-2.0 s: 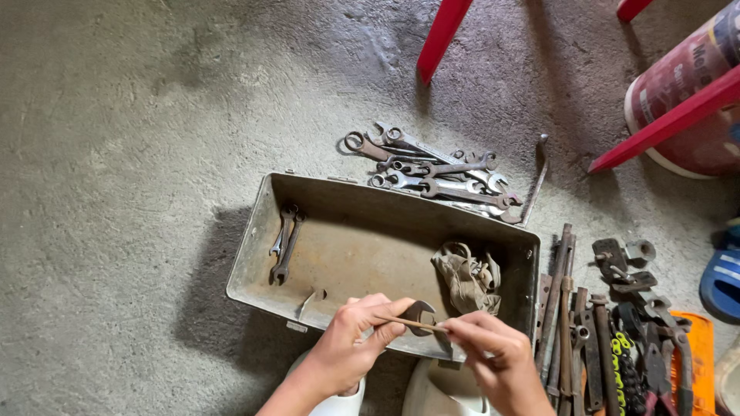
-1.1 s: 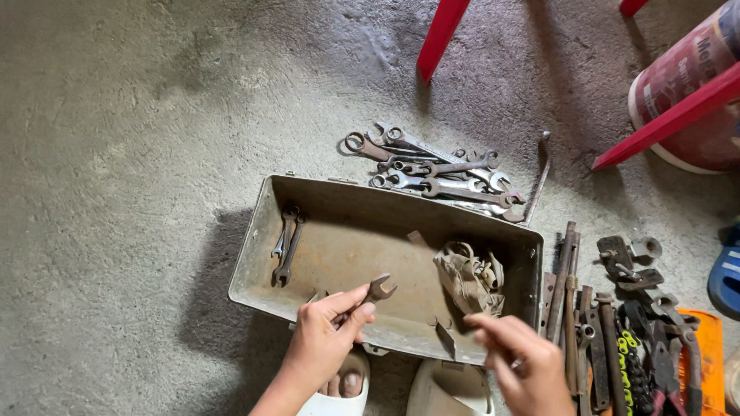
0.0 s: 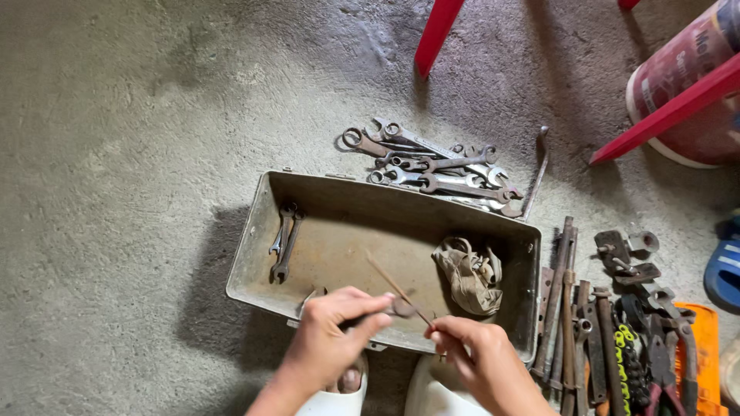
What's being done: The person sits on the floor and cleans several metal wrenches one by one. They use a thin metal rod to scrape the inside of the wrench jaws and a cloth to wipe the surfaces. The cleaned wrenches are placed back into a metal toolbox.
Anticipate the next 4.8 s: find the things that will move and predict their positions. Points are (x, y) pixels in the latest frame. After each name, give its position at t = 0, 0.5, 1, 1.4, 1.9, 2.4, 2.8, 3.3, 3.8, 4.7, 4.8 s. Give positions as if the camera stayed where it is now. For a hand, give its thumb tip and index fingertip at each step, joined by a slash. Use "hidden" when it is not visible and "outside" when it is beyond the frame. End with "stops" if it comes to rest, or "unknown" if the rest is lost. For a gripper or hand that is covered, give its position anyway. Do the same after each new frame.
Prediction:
rusty open-end wrench: (391, 309) (382, 297) (379, 293) (384, 291) (390, 281) (403, 271) (424, 302) (430, 281) (411, 251) (484, 273) (474, 280)
thin metal rod with red handle: (401, 294) (409, 295) (387, 282) (390, 283) (391, 269) (412, 253) (410, 258) (473, 293) (482, 264) (429, 222) (425, 236)
left hand: (387, 320)/(392, 299) (373, 310)/(375, 289) (371, 304)/(373, 283) (377, 305)/(381, 283) (381, 298)/(387, 277) (398, 296)/(417, 272) (419, 340)/(434, 307) (419, 317)/(435, 293) (407, 287)/(415, 286) (454, 307)/(479, 275) (454, 316)/(481, 276)
right hand: (444, 344)/(434, 330) (441, 324)/(430, 306) (435, 313)/(422, 294) (434, 314)/(421, 295) (445, 304)/(431, 284) (471, 332)/(456, 312) (474, 363)/(465, 351) (526, 349)/(503, 331) (531, 332)/(521, 314) (532, 322)/(511, 297) (544, 328)/(508, 299)

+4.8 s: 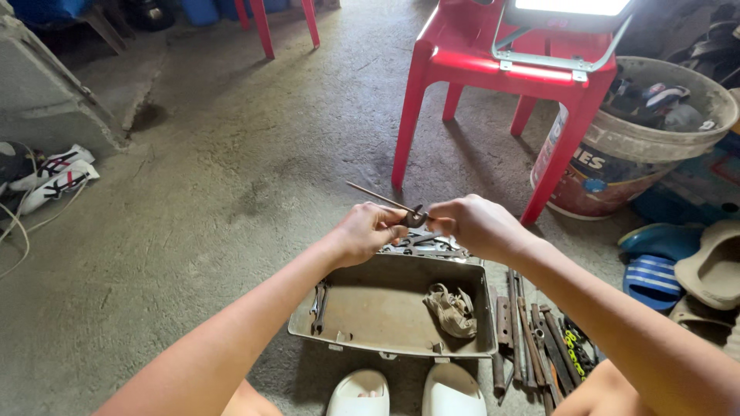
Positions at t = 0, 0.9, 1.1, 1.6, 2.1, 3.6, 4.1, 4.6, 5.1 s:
rusty open-end wrench: (412, 218) (396, 211) (391, 206) (391, 215) (393, 214) (369, 223) (379, 229) (376, 225) (379, 222)
thin metal rod with red handle: (388, 201) (411, 211) (397, 203) (392, 211) (410, 212) (364, 211) (387, 221) (399, 222) (397, 221)
left hand: (407, 233)/(416, 219) (387, 223)/(395, 216) (386, 218)/(393, 203) (385, 226)/(394, 213) (386, 226)/(396, 213) (370, 238)/(373, 231) (379, 239)/(390, 228) (373, 231)/(382, 214) (377, 231)/(389, 219)
right hand: (439, 226)/(426, 222) (445, 232)/(436, 227) (435, 233)/(432, 231) (434, 231)/(435, 231) (444, 230)/(444, 230) (427, 239)/(421, 242) (437, 226)/(428, 228) (441, 224)/(442, 229) (453, 221)/(445, 227)

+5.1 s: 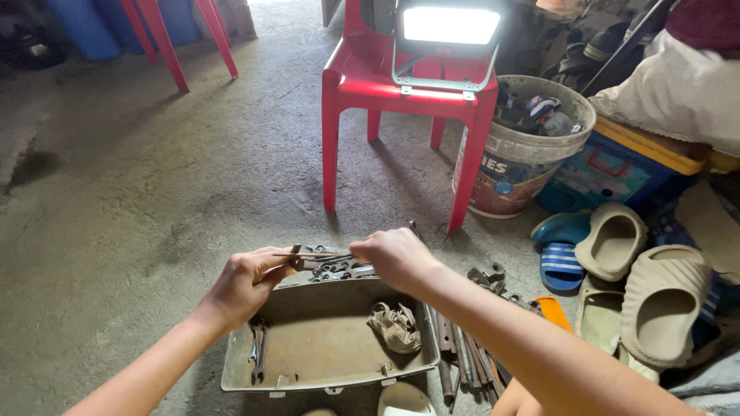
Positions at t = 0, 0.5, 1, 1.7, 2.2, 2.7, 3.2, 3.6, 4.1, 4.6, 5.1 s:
rusty open-end wrench: (293, 261) (375, 256) (393, 250) (384, 257) (370, 269) (350, 276) (349, 282) (347, 285) (340, 280) (343, 280) (346, 285)
thin metal rod with red handle: (313, 255) (385, 254) (414, 256) (384, 254) (386, 260) (368, 269) (356, 269) (350, 272) (357, 276) (340, 282) (359, 294)
left hand: (290, 270)/(302, 256) (367, 269)/(371, 260) (385, 266)/(398, 255) (379, 271)/(390, 259) (369, 274)/(377, 267) (351, 280)/(354, 275) (349, 288)/(354, 282) (347, 290)/(353, 287) (338, 287)/(339, 284) (339, 284)/(345, 274) (338, 290)/(345, 274)
right hand: (367, 248)/(361, 254) (439, 272)/(425, 270) (460, 272)/(445, 270) (441, 272)/(434, 273) (440, 277)/(432, 276) (403, 282)/(398, 281) (394, 284)/(388, 282) (389, 290)/(384, 284) (385, 290)/(378, 284) (386, 290)/(373, 283) (394, 298)/(379, 288)

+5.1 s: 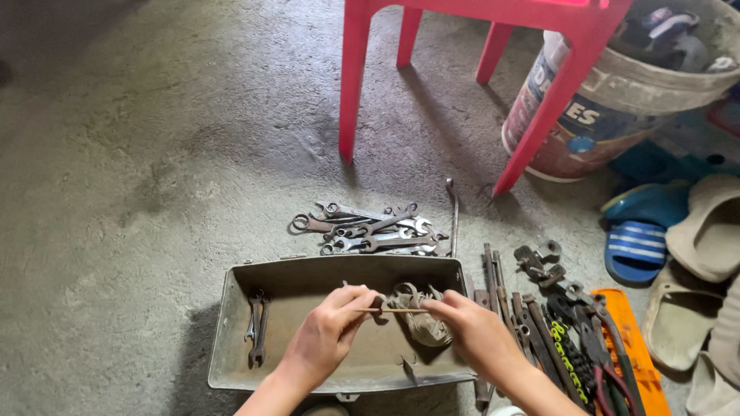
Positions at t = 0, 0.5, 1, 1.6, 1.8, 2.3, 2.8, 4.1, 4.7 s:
rusty open-end wrench: (376, 307) (382, 325) (396, 334) (394, 323) (401, 324) (392, 321) (386, 314) (361, 319) (363, 314)
thin metal rod with red handle: (391, 310) (389, 317) (371, 323) (378, 312) (387, 326) (396, 320) (411, 315) hidden hidden
dirty beige cloth: (420, 315) (420, 315) (420, 315) (420, 315) (420, 315) (420, 315) (420, 315) (420, 315) (387, 297)
left hand: (363, 315)/(374, 290) (374, 335)/(379, 325) (386, 343)/(391, 332) (387, 333)/(391, 321) (383, 337)/(392, 317) (384, 336)/(394, 323) (382, 329)/(386, 320) (362, 335)/(362, 327) (361, 324)/(356, 313)
right hand: (444, 321)/(422, 303) (440, 335)/(422, 314) (439, 342)/(418, 320) (441, 335)/(423, 312) (449, 336)/(429, 315) (445, 335)/(437, 320) (453, 331)/(449, 321) (434, 308)/(436, 306) (398, 307)/(390, 298)

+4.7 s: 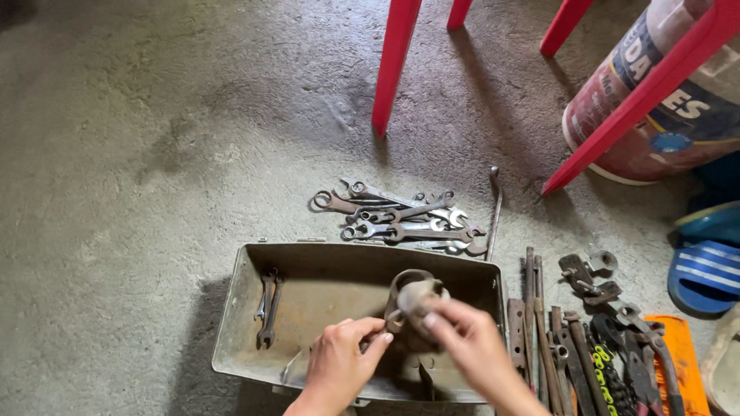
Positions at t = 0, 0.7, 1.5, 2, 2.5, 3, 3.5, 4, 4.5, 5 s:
rusty open-end wrench: (391, 325) (384, 315) (408, 339) (406, 341) (424, 344) (409, 326) (423, 309) (418, 306) (416, 313) (425, 315)
dirty beige cloth: (416, 304) (410, 323) (423, 344) (418, 337) (427, 339) (425, 314) (424, 307) (432, 285) (482, 281) (441, 317)
left hand: (388, 337)/(383, 322) (382, 319)/(377, 326) (409, 348)/(410, 336) (408, 352)/(413, 343) (423, 360)/(419, 340) (410, 342)/(406, 318) (424, 320)/(424, 307) (425, 310)/(433, 296) (408, 325)/(422, 317) (415, 333)/(435, 320)
right hand: (431, 321)/(421, 308) (436, 320)/(416, 321) (423, 344)/(428, 338) (423, 340)/(428, 340) (448, 325)/(440, 320) (464, 303)/(450, 297) (436, 312)/(438, 298) (503, 261)/(479, 264) (514, 279)/(500, 268) (479, 331)/(463, 316)

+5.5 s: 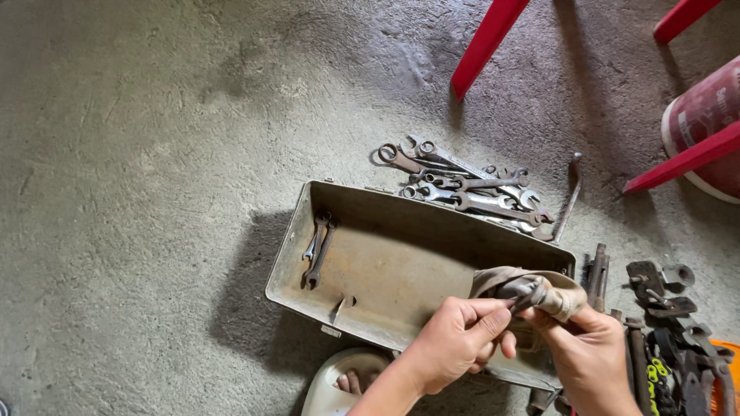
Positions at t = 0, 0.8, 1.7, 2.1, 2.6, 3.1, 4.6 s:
rusty open-end wrench: (517, 299) (503, 306) (486, 327) (463, 295) (466, 293) (471, 303) (465, 310)
dirty beige cloth: (532, 296) (551, 289) (516, 326) (488, 336) (503, 331) (506, 315) (502, 298)
left hand: (505, 312)/(526, 319) (494, 320)/(494, 298) (473, 334)/(478, 324) (453, 301)/(460, 296) (453, 304)/(455, 287) (462, 317)/(465, 300) (458, 318)/(458, 305)
right hand: (539, 315)/(533, 301) (578, 301)/(573, 280) (514, 359)/(520, 346) (506, 373)/(495, 349) (546, 322)/(531, 328) (536, 312)/(533, 286) (565, 308)/(558, 295)

